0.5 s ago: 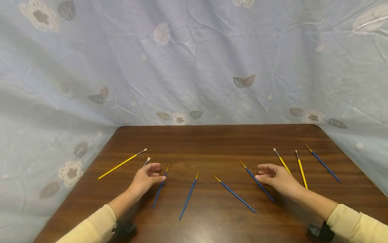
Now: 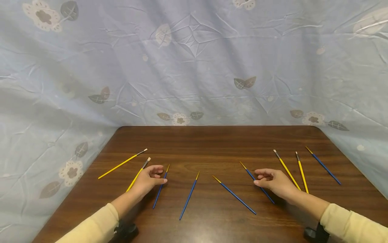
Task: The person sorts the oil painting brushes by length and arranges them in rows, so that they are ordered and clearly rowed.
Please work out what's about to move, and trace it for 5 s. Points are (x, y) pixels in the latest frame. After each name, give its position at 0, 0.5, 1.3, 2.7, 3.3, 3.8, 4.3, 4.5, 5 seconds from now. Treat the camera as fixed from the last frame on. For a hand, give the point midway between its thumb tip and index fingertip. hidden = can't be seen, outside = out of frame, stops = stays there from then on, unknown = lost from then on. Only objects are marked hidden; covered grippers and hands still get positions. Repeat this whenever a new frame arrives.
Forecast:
blue paintbrush: (161, 186) (161, 186) (160, 183) (160, 182) (160, 179) (166, 176) (175, 166) (178, 163) (191, 152)
blue paintbrush: (257, 182) (257, 182) (258, 182) (259, 182) (259, 179) (259, 175) (252, 165) (248, 162) (240, 150)
left hand: (165, 174) (166, 175) (166, 176) (165, 174) (165, 171) (168, 165) (177, 157) (181, 153) (192, 144)
right hand: (253, 177) (251, 179) (253, 181) (255, 181) (256, 177) (255, 172) (248, 163) (244, 159) (237, 149)

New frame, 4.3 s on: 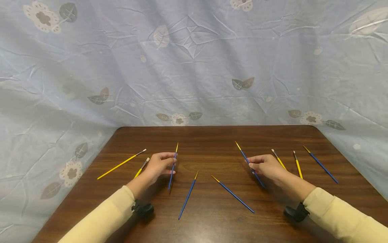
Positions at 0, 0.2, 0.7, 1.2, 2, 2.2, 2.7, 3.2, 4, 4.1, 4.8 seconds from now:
blue paintbrush: (173, 166) (177, 163) (190, 152) (198, 146) (206, 141) (208, 140) (209, 140) (211, 139) stops
blue paintbrush: (250, 165) (246, 161) (238, 150) (234, 143) (228, 141) (227, 141) (224, 141) stops
left hand: (176, 157) (179, 153) (190, 144) (198, 138) (206, 136) (208, 135) (209, 135) (211, 137) (212, 140) stops
right hand: (247, 163) (242, 158) (236, 149) (232, 141) (227, 138) (225, 137) (223, 138) (222, 138) (221, 141) stops

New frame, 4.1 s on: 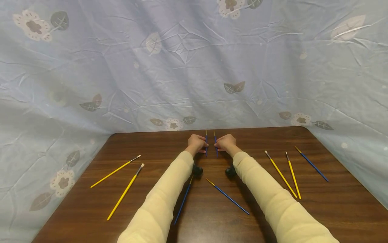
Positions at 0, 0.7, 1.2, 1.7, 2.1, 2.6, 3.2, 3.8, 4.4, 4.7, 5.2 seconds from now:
left hand: (206, 143) (206, 144) (206, 144) (207, 143) (206, 142) (204, 146) (197, 159) (190, 172) (187, 186) (187, 188) (189, 192)
right hand: (215, 144) (214, 144) (215, 144) (215, 143) (217, 142) (220, 145) (221, 155) (220, 166) (220, 181) (220, 185) (220, 191)

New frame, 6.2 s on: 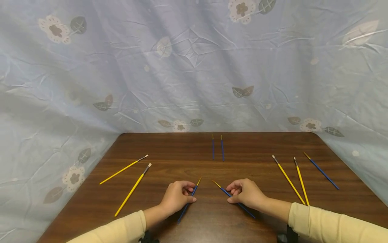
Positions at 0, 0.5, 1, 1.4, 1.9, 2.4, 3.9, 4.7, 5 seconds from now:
blue paintbrush: (190, 199) (190, 199) (190, 199) (190, 200) (190, 199) (189, 199) (195, 164) (198, 149) (197, 146)
blue paintbrush: (234, 199) (234, 198) (234, 198) (234, 198) (234, 197) (235, 196) (239, 157) (240, 149) (239, 148)
left hand: (195, 192) (193, 192) (192, 191) (194, 192) (193, 192) (192, 190) (195, 156) (197, 144) (196, 142)
right hand: (227, 196) (228, 196) (228, 196) (228, 196) (227, 195) (228, 193) (235, 151) (238, 142) (237, 141)

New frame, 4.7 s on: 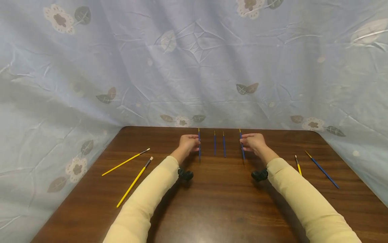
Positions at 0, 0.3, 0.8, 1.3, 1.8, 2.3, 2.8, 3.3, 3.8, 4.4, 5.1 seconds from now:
right hand: (240, 139) (239, 138) (240, 139) (237, 139) (236, 141) (235, 141) (235, 142) (235, 142) (235, 141) (242, 138) (264, 137)

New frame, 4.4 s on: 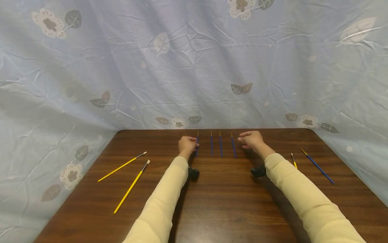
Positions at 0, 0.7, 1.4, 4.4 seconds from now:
right hand: (238, 138) (259, 136) (293, 145) unknown

